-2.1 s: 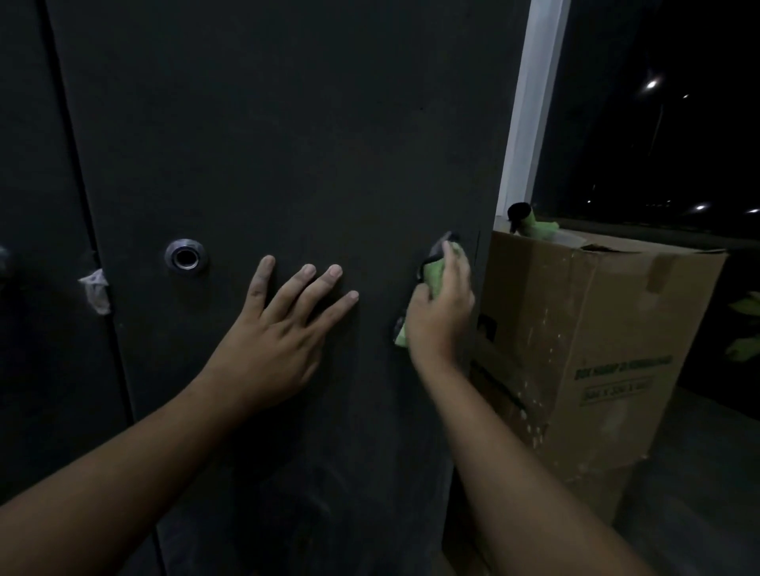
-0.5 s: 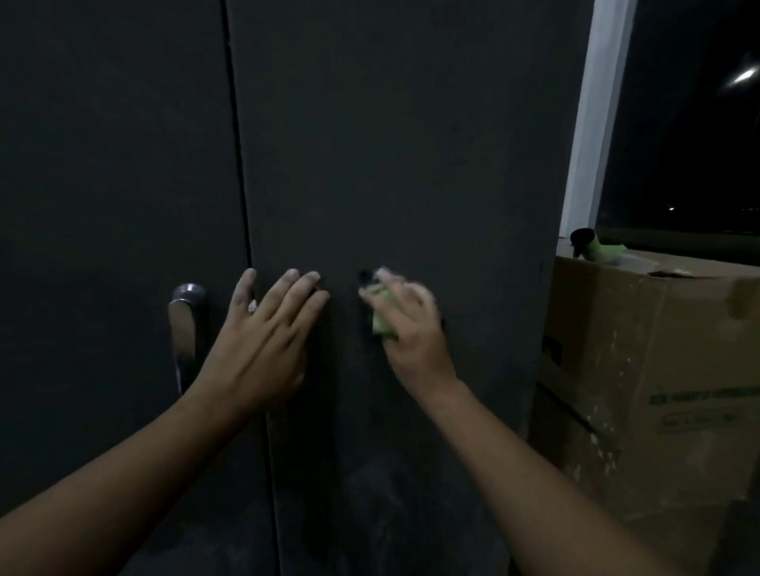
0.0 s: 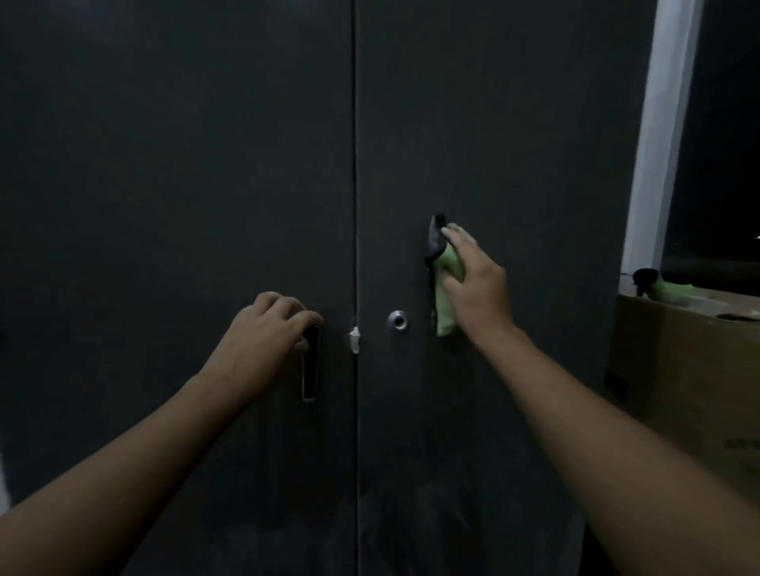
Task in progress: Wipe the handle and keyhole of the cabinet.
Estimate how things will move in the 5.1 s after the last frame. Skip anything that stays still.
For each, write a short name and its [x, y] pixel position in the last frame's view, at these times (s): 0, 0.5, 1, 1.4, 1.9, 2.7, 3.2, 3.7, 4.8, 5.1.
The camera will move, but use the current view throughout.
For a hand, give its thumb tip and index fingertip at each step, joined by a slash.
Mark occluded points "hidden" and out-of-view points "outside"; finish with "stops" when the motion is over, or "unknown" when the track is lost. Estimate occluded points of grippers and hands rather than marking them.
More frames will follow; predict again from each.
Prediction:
green and gray cleaning cloth: [445, 272] [305, 306] [226, 323] [248, 320] [353, 248] [434, 325] [475, 364] [504, 350] [581, 440] [567, 491]
left hand: [314, 342]/[324, 304] [202, 344]/[203, 291] [161, 332]/[164, 283] [165, 391]/[164, 336] [214, 368]/[214, 310] [357, 350]/[365, 301] [401, 393]/[424, 342] [448, 391]/[450, 347] [486, 458]/[502, 413] [464, 470]/[489, 419]
right hand: [449, 278]/[445, 232] [334, 312]/[290, 302] [236, 335]/[196, 313] [272, 334]/[230, 305] [364, 249]/[351, 208] [456, 343]/[421, 321] [491, 380]/[469, 355] [516, 374]/[499, 339] [582, 443]/[601, 417] [572, 491]/[601, 473]

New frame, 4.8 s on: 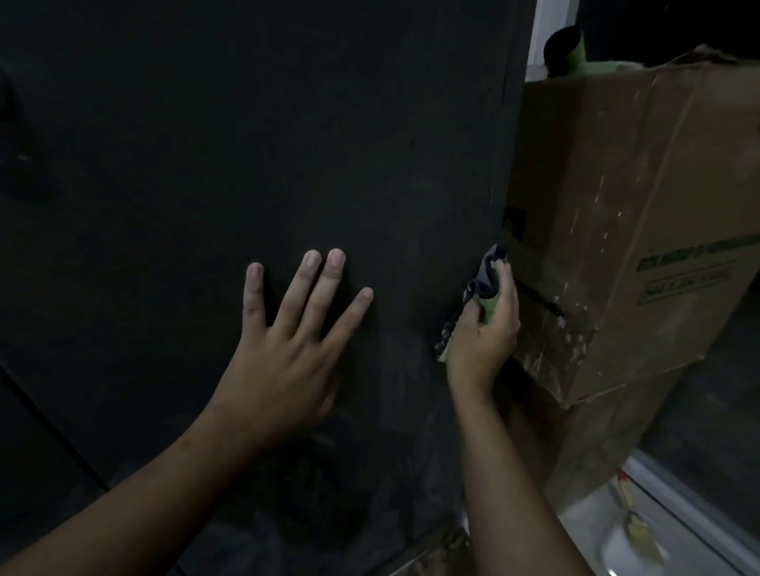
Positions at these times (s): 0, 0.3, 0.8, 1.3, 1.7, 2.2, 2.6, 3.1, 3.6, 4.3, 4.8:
green and gray cleaning cloth: [475, 299] [458, 365] [356, 358] [391, 348] [284, 447] [270, 329] [221, 441] [162, 473] [146, 434] [211, 458] [308, 461]
left hand: [333, 361]/[355, 285] [304, 385]/[335, 300] [228, 421]/[257, 329] [206, 446]/[250, 348] [160, 486]/[202, 378] [99, 514]/[121, 402] [71, 564]/[90, 454] outside/[82, 476] outside/[24, 491] outside/[48, 507] outside/[121, 499]
right hand: [475, 304]/[501, 264] [463, 363]/[498, 333] [373, 380]/[345, 339] [378, 356]/[399, 315] [292, 450]/[260, 437] [279, 344]/[268, 284] [239, 433]/[189, 432] [178, 462]/[130, 456] [163, 439]/[115, 418] [225, 447]/[190, 442] [323, 473]/[299, 420]

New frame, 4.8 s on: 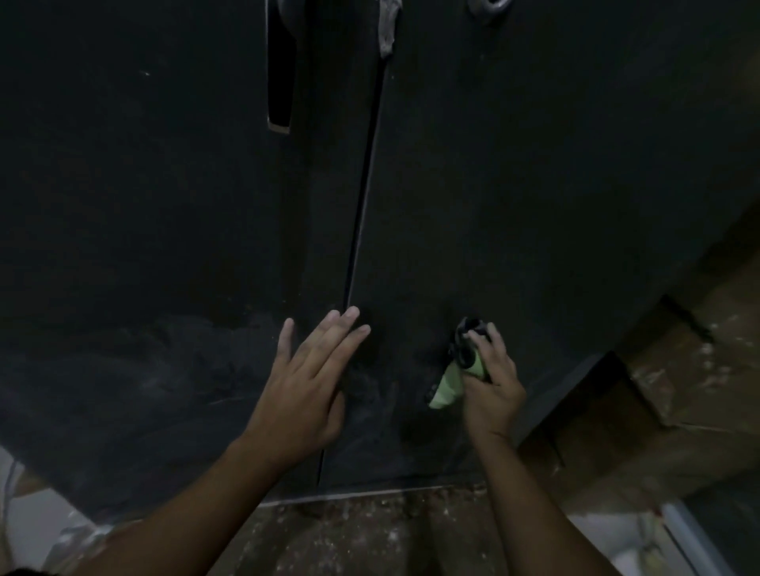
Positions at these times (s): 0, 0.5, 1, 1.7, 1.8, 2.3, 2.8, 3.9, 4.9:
green and gray cleaning cloth: [460, 362] [483, 309] [575, 333] [569, 366] [558, 364] [530, 378] [507, 369] [541, 273] [397, 292]
left hand: [332, 389]/[362, 324] [393, 353]/[415, 290] [502, 346]/[540, 293] [517, 355]/[538, 311] [511, 355]/[539, 312] [504, 363]/[522, 321] [508, 343]/[495, 333] [420, 334]/[438, 281] [299, 288]/[317, 199]
right hand: [463, 377]/[468, 329] [468, 319]/[491, 279] [566, 342]/[611, 306] [582, 361]/[616, 351] [557, 360]/[593, 344] [527, 374]/[536, 346] [509, 365]/[523, 332] [525, 284]/[569, 257] [419, 304]/[391, 278]

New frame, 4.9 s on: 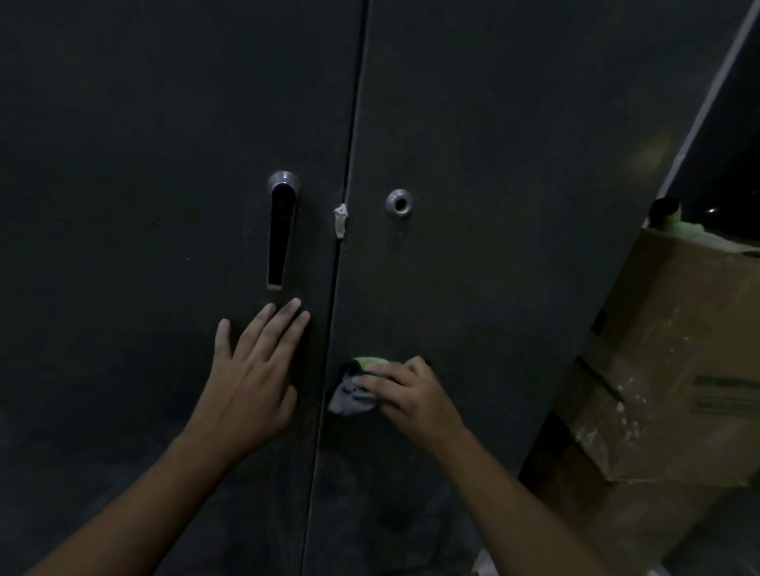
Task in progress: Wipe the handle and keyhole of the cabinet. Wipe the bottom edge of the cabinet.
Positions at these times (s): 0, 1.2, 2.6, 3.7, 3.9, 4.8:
green and gray cleaning cloth: [361, 385] [245, 411] [250, 396] outside outside [11, 530]
left hand: [286, 390]/[298, 321] [153, 461]/[166, 396] [247, 426]/[249, 391] outside outside outside
right hand: [380, 392]/[356, 374] [272, 406]/[260, 392] [302, 427]/[293, 386] [199, 435]/[203, 388] [201, 445]/[203, 390] [212, 440]/[198, 394]

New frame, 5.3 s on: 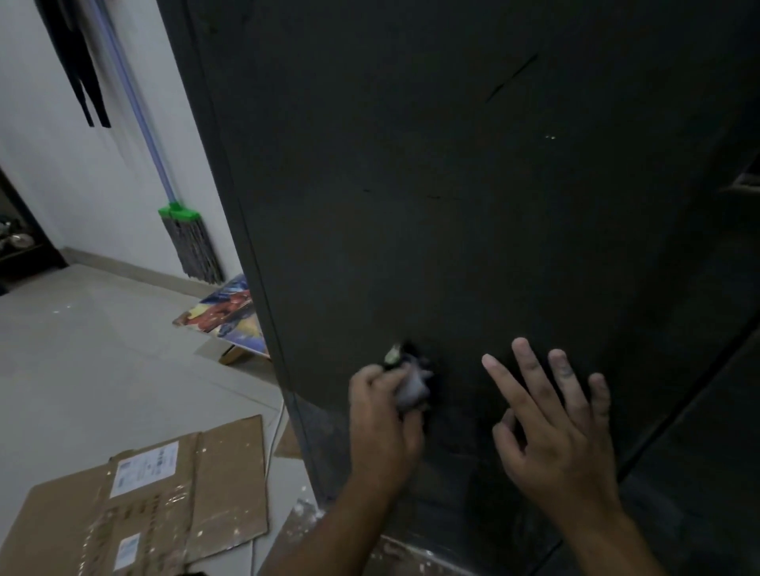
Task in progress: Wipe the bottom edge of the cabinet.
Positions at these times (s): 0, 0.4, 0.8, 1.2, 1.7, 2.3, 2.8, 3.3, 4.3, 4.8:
green and gray cleaning cloth: [407, 375] [327, 360] [417, 393] [559, 427] [618, 429] [452, 63] [642, 283] [702, 274] [686, 405] [703, 449]
left hand: [414, 397]/[402, 365] [339, 351]/[308, 345] [446, 411]/[420, 370] [554, 462]/[566, 412] [616, 452]/[612, 407] [461, 77]/[434, 0] [626, 305]/[647, 280] [709, 283]/[698, 243] [679, 408]/[687, 383] unknown
right hand: [518, 405]/[495, 349] [551, 431]/[526, 365] [565, 487]/[558, 409] [665, 479]/[670, 418] [684, 479]/[702, 410] [681, 511]/[701, 387] [711, 458]/outside [750, 492]/outside [696, 510]/outside unknown

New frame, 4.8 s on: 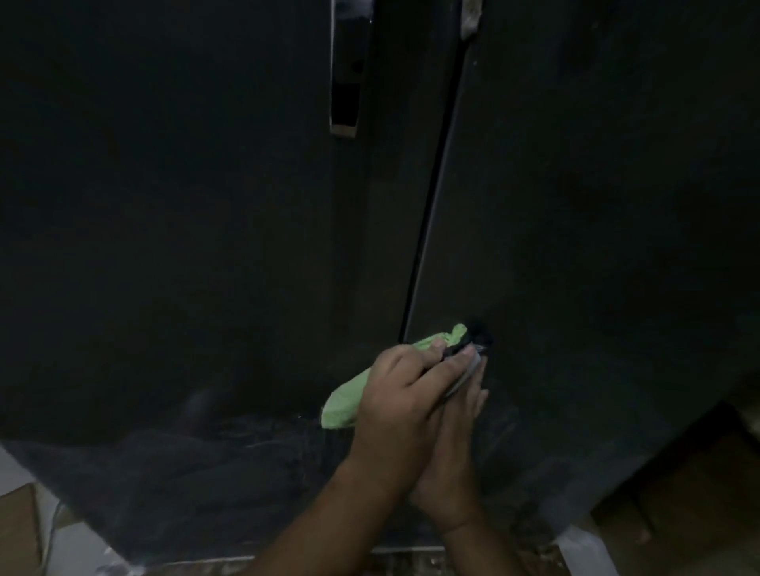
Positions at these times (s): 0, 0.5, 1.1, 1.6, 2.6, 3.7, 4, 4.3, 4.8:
green and gray cleaning cloth: [417, 371] [437, 399] [485, 427] [420, 439] [608, 429] [695, 420] [677, 403] [545, 382] [647, 278]

